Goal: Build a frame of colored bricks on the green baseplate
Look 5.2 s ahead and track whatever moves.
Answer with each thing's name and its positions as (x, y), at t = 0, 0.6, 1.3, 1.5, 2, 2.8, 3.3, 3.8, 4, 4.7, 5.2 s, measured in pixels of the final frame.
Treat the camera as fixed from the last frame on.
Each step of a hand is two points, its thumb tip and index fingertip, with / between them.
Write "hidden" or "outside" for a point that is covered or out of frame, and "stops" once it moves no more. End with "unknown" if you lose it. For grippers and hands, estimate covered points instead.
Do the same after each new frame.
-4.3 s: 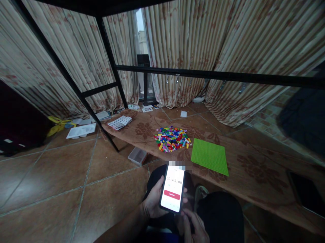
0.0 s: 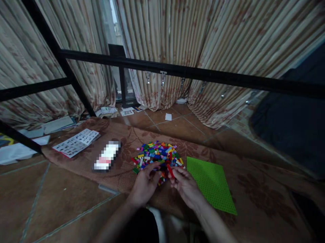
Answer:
long red brick: (171, 171) (201, 174) (201, 174) (200, 175) (200, 166) (199, 164) (203, 170) (201, 169) stops
left hand: (160, 172)/(161, 164) (202, 175)/(203, 177) (200, 175)/(202, 174) (195, 177)/(197, 172) (190, 180)/(191, 165) (190, 184)/(193, 170) (195, 189)/(198, 183) (202, 197)/(199, 187) stops
right hand: (173, 170)/(170, 170) (205, 178)/(201, 176) (205, 177)/(200, 174) (204, 176)/(199, 175) (203, 168)/(199, 166) (202, 165)/(198, 164) (207, 172)/(203, 171) (204, 171)/(200, 170) (204, 170)/(201, 169) (203, 169)/(199, 168) (203, 169)/(198, 170)

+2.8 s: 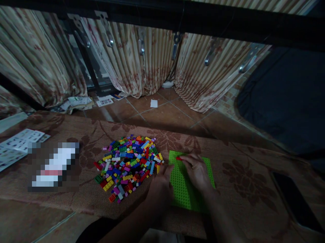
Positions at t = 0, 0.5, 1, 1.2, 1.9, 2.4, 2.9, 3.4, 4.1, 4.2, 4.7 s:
long red brick: (180, 159) (184, 165) (182, 164) (182, 163) (181, 163) (181, 163) (181, 162) (184, 163) stops
left hand: (168, 185)/(173, 166) (174, 191)/(178, 182) (182, 199)/(179, 186) (182, 199)/(180, 185) (183, 199)/(179, 186) (183, 199)/(179, 185) (183, 198)/(179, 185) (183, 196)/(179, 182) (180, 182)/(176, 166) (181, 180)/(177, 165) (182, 178)/(178, 164)
right hand: (184, 159)/(179, 158) (188, 168)/(184, 166) (185, 166)/(181, 165) (186, 166)/(182, 164) (184, 164)/(180, 163) (184, 164)/(179, 165) (184, 163)/(179, 165) (192, 167)/(190, 159) (188, 165)/(185, 164) stops

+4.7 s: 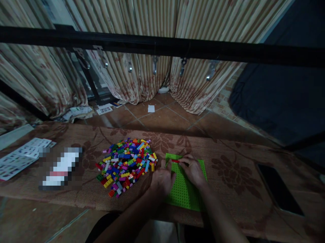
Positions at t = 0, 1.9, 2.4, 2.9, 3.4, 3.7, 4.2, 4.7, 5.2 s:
light blue brick: hidden hidden hidden (143, 149) (146, 157) (144, 156) (189, 159) (182, 161) (181, 160)
right hand: (180, 162)/(177, 161) (144, 154)/(143, 151) (139, 147)/(137, 146) (140, 148)/(139, 145) (143, 157)/(142, 152) (140, 153)/(142, 150) (190, 161)/(188, 156) (186, 162)/(181, 162) (185, 161)/(179, 160)

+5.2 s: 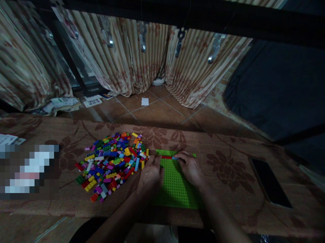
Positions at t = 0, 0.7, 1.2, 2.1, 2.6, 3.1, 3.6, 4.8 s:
left hand: (162, 168)/(160, 156) (162, 169)/(162, 156) (162, 169)/(162, 157) (163, 168)/(163, 155) (162, 170)/(164, 156) (163, 176)/(164, 156) (163, 187)/(164, 185) (133, 152)/(135, 148)
right hand: (178, 159)/(172, 158) (177, 158)/(171, 159) (177, 158)/(171, 159) (190, 157)/(187, 153) (182, 159)/(178, 160) (184, 155)/(183, 151) (153, 156)/(152, 153) (136, 156)/(135, 152)

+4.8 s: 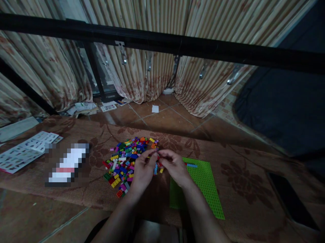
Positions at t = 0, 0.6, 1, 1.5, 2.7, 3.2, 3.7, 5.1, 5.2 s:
long red brick: (158, 156) (201, 166) (207, 166) (201, 166) (200, 167) (202, 166) stops
left hand: (158, 154)/(158, 151) (186, 166)/(185, 164) (181, 168)/(177, 160) (181, 169)/(175, 159) (187, 173)/(186, 161) (200, 179)/(199, 166) (200, 178)/(199, 166) (205, 211)/(206, 204) (213, 219)/(210, 213)
right hand: (160, 159)/(158, 154) (201, 167)/(196, 166) (208, 167)/(203, 167) (203, 167)/(198, 166) (201, 167)/(197, 167) (206, 167)/(204, 158) (207, 165)/(204, 165) (158, 170)/(156, 170) (154, 175)/(149, 175)

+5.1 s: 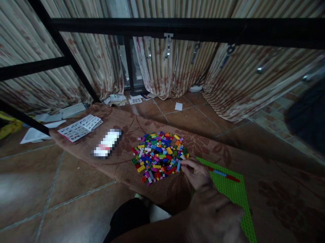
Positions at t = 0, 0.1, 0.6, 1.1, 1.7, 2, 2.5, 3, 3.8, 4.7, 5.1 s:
red brick: (172, 171) (172, 171) (173, 164) (203, 164) (240, 188) (255, 187) (248, 184) (244, 183) (243, 184) stops
left hand: (239, 223)/(240, 217) (247, 236)/(243, 228) (233, 221)/(230, 218) (205, 167)/(201, 159) (217, 179)/(219, 175) (209, 175)/(208, 164) (205, 175)/(202, 161) (205, 175)/(202, 161) stops
right hand: (183, 166)/(179, 165) (177, 170)/(172, 168) (173, 166)/(172, 165) (204, 169)/(207, 169) (231, 186)/(227, 182) (256, 191)/(253, 187) (249, 187)/(245, 185) (245, 186)/(241, 182) (243, 185)/(238, 181) (242, 184)/(237, 182) (242, 185)/(239, 181)

